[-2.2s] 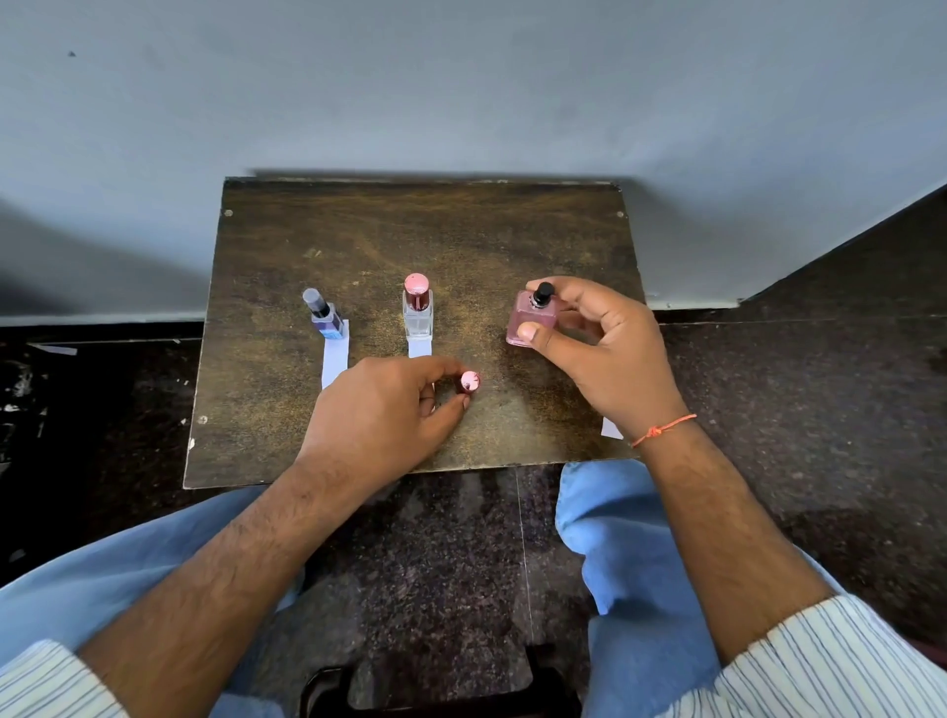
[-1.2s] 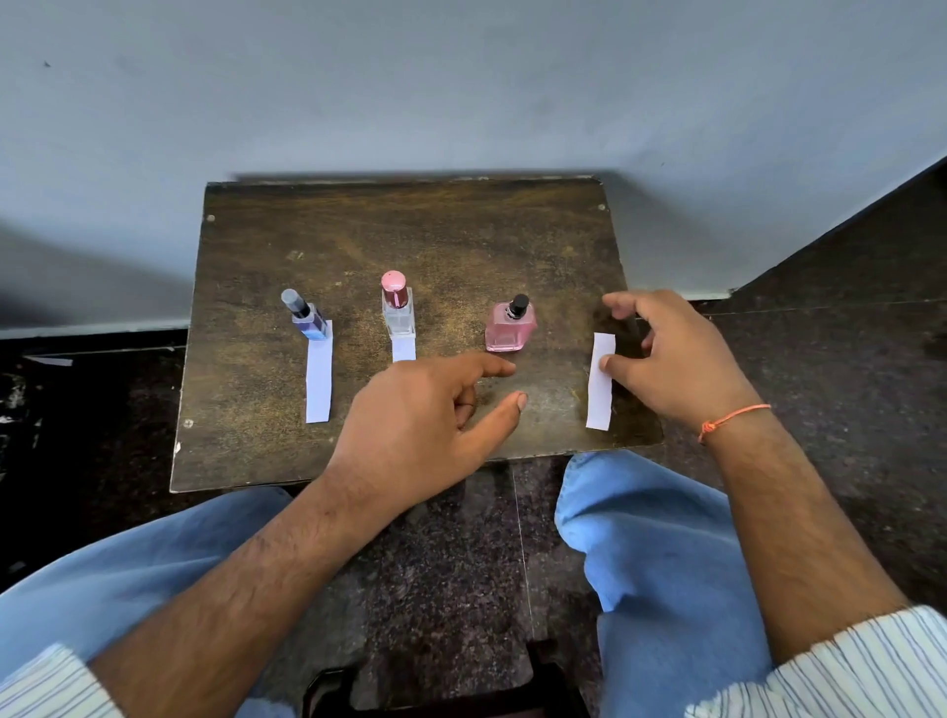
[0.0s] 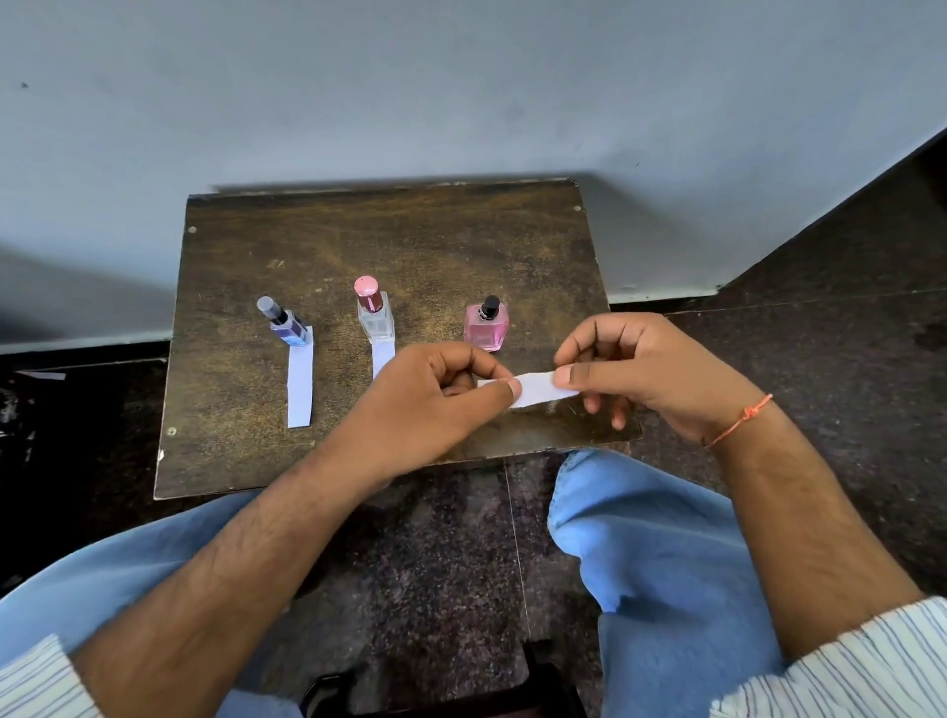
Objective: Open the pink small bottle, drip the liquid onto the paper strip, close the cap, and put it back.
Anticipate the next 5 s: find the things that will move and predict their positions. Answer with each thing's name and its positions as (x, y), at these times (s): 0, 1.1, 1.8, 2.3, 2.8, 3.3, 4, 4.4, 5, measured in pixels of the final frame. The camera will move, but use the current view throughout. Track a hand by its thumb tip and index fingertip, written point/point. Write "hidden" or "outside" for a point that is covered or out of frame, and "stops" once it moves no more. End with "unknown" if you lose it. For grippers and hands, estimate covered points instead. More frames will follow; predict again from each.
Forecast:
white paper strip: (530, 389) hidden (476, 339) (470, 353) (514, 348) (552, 378) (542, 334) (545, 333) (586, 356)
white paper strip: (530, 389) (502, 355) (500, 353) (496, 368) (521, 360) (570, 299) (624, 271) (637, 282) (651, 257)
left hand: (514, 384)/(508, 395) (505, 366)/(527, 369) (491, 359)/(515, 363) (489, 355)/(498, 370) (501, 364)/(515, 369) (503, 382)/(502, 397) (498, 385)/(508, 396) (513, 385)/(519, 390) (549, 396)/(549, 398)
right hand: (560, 383)/(561, 370) (530, 370)/(530, 345) (525, 365)/(530, 345) (512, 377)/(524, 362) (507, 384)/(536, 367) (616, 287)/(614, 284) (658, 248)/(658, 247) (668, 260)/(668, 257) (697, 248)/(700, 247)

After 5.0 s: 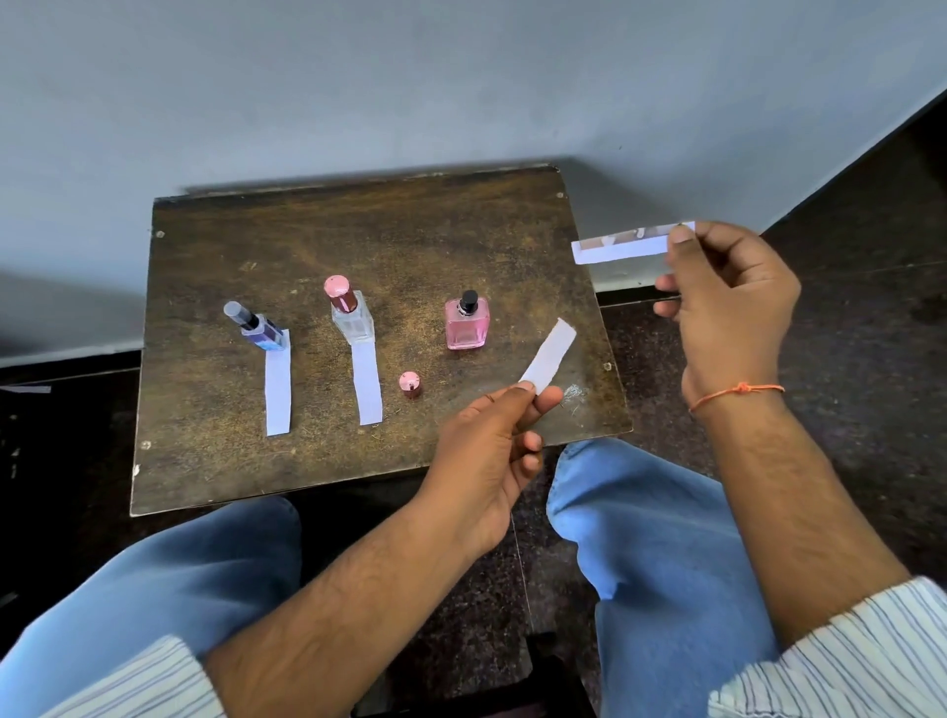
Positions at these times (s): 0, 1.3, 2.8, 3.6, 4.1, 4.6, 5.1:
small pink glass bottle: (468, 321) (468, 321) (488, 307) (469, 325) (495, 349) (501, 321) (502, 340)
white paper strip: (547, 357) (437, 303) (409, 358) (405, 352) (410, 357) (414, 357) (422, 360)
white paper strip: (633, 243) (541, 366) stops
left hand: (535, 392)/(536, 393) (434, 293)/(470, 290) (402, 339)/(433, 342) (400, 336)/(431, 345) (404, 337)/(434, 342) (406, 339)/(434, 342) (414, 339)/(443, 348)
right hand: (681, 231)/(684, 230) (471, 343)/(473, 346) (461, 320)/(449, 284) (431, 347)/(434, 295) (460, 285)/(467, 317) (468, 286)/(470, 298) (498, 248)/(471, 336)

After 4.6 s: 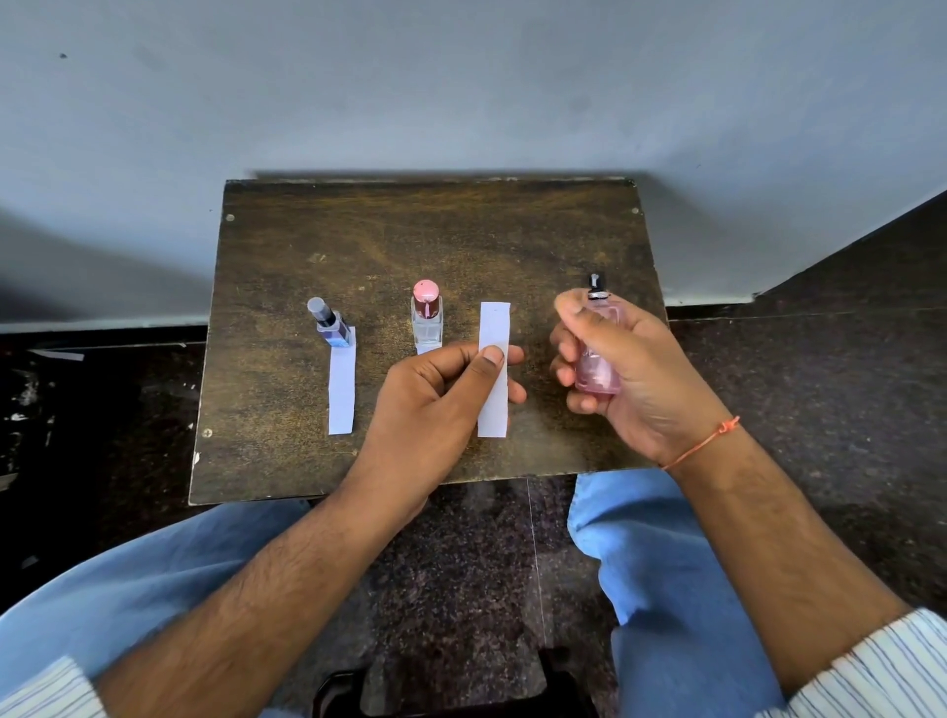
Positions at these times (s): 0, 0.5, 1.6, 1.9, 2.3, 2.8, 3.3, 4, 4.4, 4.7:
small pink glass bottle: (598, 343) (595, 363) (611, 347) (617, 349) (604, 349) (588, 349) (634, 296) (626, 304) (628, 320) (627, 319)
white paper strip: (494, 370) (502, 374) (525, 385) (525, 386) (525, 390) (523, 380) (523, 382) (527, 385) (533, 385) (533, 377)
left hand: (489, 350)/(516, 357) (497, 352)/(524, 363) (518, 367)/(546, 382) (521, 367)/(546, 379) (523, 366)/(549, 378) (528, 366)/(541, 331) (528, 368)/(539, 330) (534, 370)/(544, 332) (539, 369)/(548, 333) (536, 363)/(538, 328)
right hand: (563, 304)/(556, 314) (596, 266)/(555, 353) (569, 301)/(582, 359) (575, 304)/(593, 364) (582, 305)/(596, 361) (590, 287)/(587, 346) (599, 312)/(626, 275) (614, 312)/(629, 268) (610, 343)/(644, 263) (662, 337)/(665, 363)

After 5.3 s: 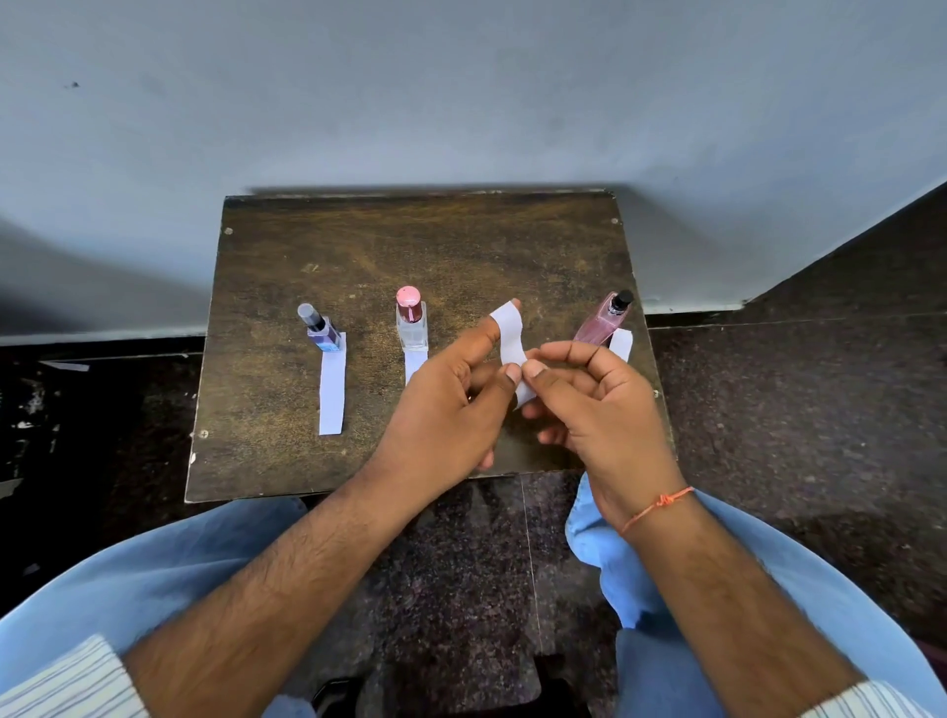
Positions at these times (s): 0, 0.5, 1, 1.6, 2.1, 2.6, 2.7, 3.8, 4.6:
left hand: (509, 368)/(515, 308) (518, 401)/(501, 327) (511, 382)/(484, 313) (510, 374)/(478, 315) (522, 424)/(524, 363) (510, 422)/(518, 385) (515, 435)/(518, 402) (523, 470)/(519, 406) (470, 393)/(465, 374)
right hand: (530, 368)/(536, 357) (526, 357)/(530, 346) (513, 357)/(514, 345) (513, 367)/(507, 344) (518, 371)/(507, 354) (521, 361)/(522, 340) (520, 364)/(524, 332) (508, 328)/(504, 327) (506, 319)/(515, 309)

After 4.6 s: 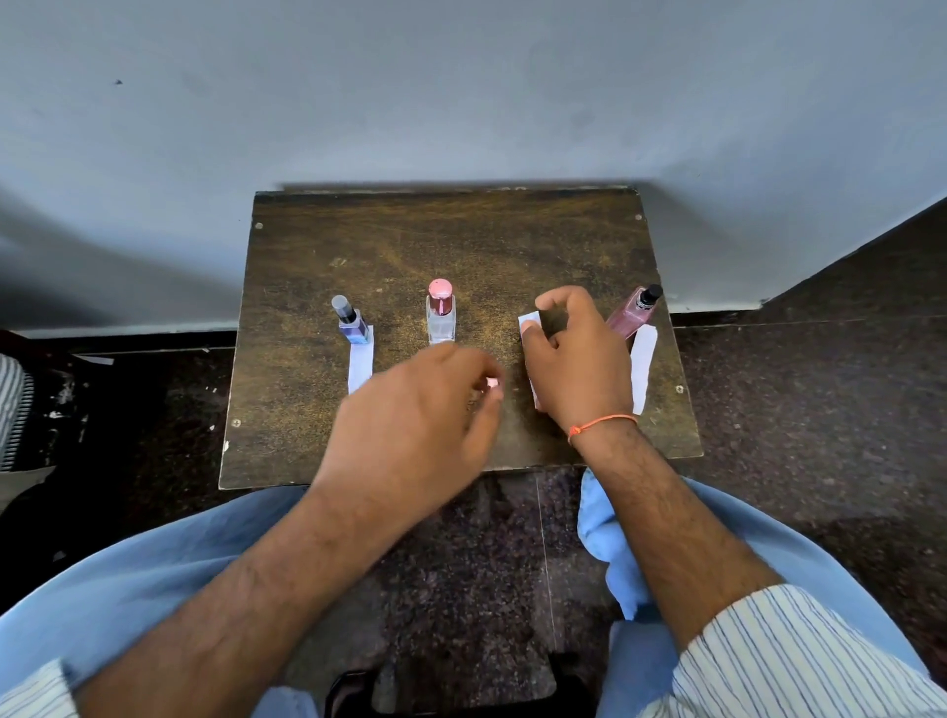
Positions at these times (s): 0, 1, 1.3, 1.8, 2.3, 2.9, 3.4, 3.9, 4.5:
small pink glass bottle: (632, 314) (628, 318) (627, 317) (567, 359) (573, 356) (573, 365) (597, 322) (596, 322) (554, 301)
shiny pink bottle cap: (491, 383) (517, 377) (545, 360) (525, 319) (523, 321) (538, 342) (593, 273) (639, 290) (579, 278)
white paper strip: (530, 352) (545, 364) stops
left hand: (501, 384)/(495, 366) (524, 386)/(518, 362) (538, 367)/(537, 339) (510, 335)/(506, 297) (512, 331)/(511, 298) (528, 349)/(528, 316) (561, 417)/(537, 321) (578, 442)/(562, 371) (573, 446)/(561, 372)
right hand: (532, 313)/(540, 304) (612, 344)/(645, 300) (611, 337)/(635, 298) (563, 381)/(569, 331) (562, 380)/(565, 329) (556, 388)/(561, 336) (580, 348)/(596, 300) (569, 323)/(582, 304) (559, 315)/(561, 279)

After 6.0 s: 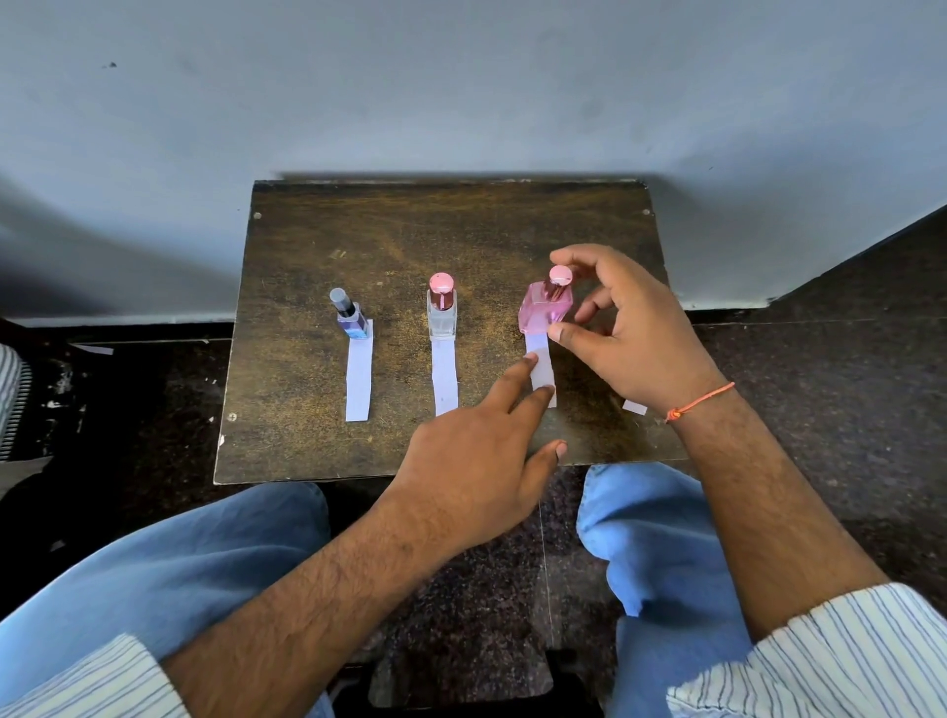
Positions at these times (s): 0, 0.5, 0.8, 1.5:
white paper strip: (635, 406) (635, 406) (650, 370) (665, 359)
left hand: (568, 441)/(554, 373) (550, 420)/(545, 360) stops
right hand: (559, 331)/(556, 258) (613, 336)/(642, 288) (623, 368)/(647, 317) (646, 357)/(652, 311)

